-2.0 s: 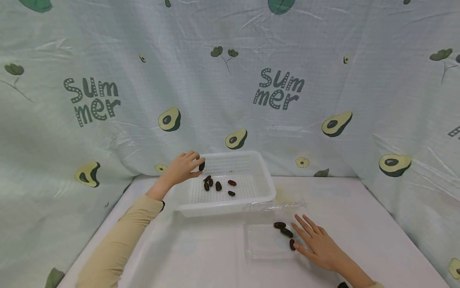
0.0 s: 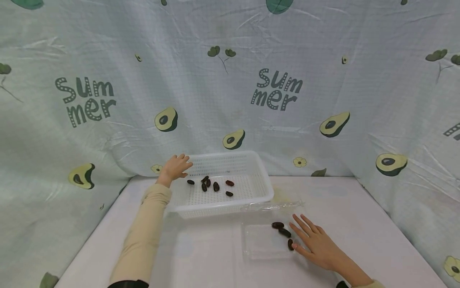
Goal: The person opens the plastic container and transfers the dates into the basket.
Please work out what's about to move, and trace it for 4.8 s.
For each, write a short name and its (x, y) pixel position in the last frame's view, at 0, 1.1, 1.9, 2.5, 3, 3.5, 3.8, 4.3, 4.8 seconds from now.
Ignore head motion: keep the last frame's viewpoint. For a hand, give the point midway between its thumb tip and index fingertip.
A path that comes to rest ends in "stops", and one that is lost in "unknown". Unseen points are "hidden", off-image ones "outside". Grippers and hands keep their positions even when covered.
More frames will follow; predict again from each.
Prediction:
left hand: (186, 170) (213, 201) (256, 237) (275, 232) (281, 230) (278, 233) (278, 238) (275, 236) (279, 240)
right hand: (287, 234) (287, 234) (288, 233) (291, 248) stops

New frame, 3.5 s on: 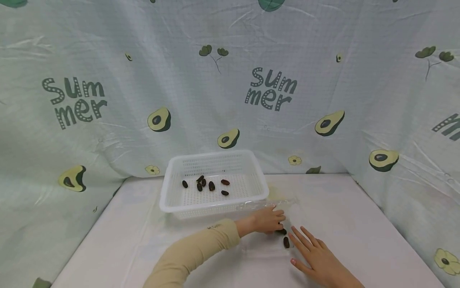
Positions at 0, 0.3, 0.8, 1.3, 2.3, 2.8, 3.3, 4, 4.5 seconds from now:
dark brown date: (282, 232) (280, 234) (279, 236) (278, 237) (268, 233) (259, 241) (233, 236) (203, 199) (202, 173)
left hand: (273, 231) (274, 236) (271, 235) (275, 238) (265, 235) (256, 244) (230, 238) (201, 200) (199, 175)

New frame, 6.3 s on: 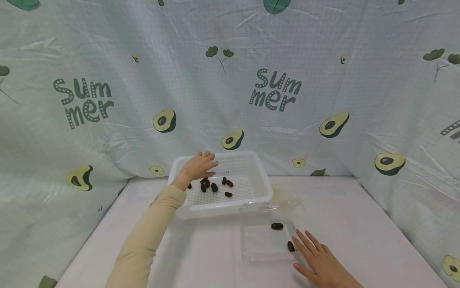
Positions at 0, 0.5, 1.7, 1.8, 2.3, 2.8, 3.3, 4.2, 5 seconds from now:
dark brown date: (291, 246) (291, 246) (291, 246) (291, 246) (294, 248) (284, 244) (282, 242) hidden (255, 231)
left hand: (212, 170) (222, 184) (270, 236) (275, 239) (288, 249) (280, 245) (280, 242) (270, 236) (247, 237)
right hand: (289, 251) (289, 251) (293, 242) stops

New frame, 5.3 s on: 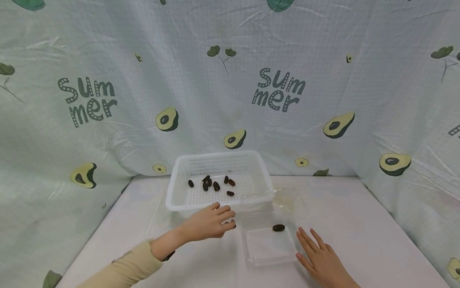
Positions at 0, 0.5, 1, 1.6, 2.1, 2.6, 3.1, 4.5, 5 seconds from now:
dark brown date: (234, 224) (214, 179) (223, 160) hidden hidden (217, 166) (221, 194) stops
left hand: (226, 225) (209, 184) (218, 161) (216, 153) (215, 157) (214, 157) (215, 157) (274, 231) (285, 231)

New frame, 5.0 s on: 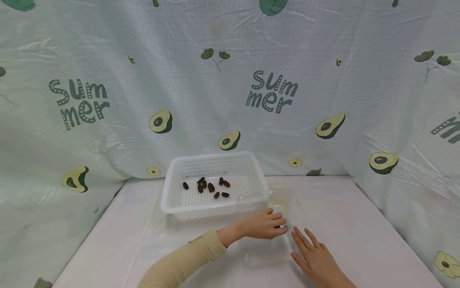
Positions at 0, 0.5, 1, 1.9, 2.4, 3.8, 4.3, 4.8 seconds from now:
dark brown date: (276, 227) hidden hidden hidden hidden (208, 168) (212, 165) (214, 166)
left hand: (280, 230) (275, 228) (273, 228) (271, 228) (260, 231) (207, 168) (211, 165) (212, 165)
right hand: (287, 243) (288, 243) (288, 243) (287, 243) (286, 243) (272, 233) unknown

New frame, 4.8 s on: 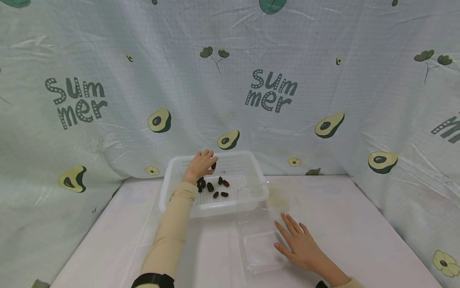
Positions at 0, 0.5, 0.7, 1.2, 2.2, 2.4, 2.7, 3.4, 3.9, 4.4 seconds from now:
dark brown date: (213, 166) (213, 168) (213, 179) stops
left hand: (211, 165) (210, 166) (210, 165) (214, 166) (225, 184) (225, 185) (226, 190) (226, 192) (223, 198) (215, 222)

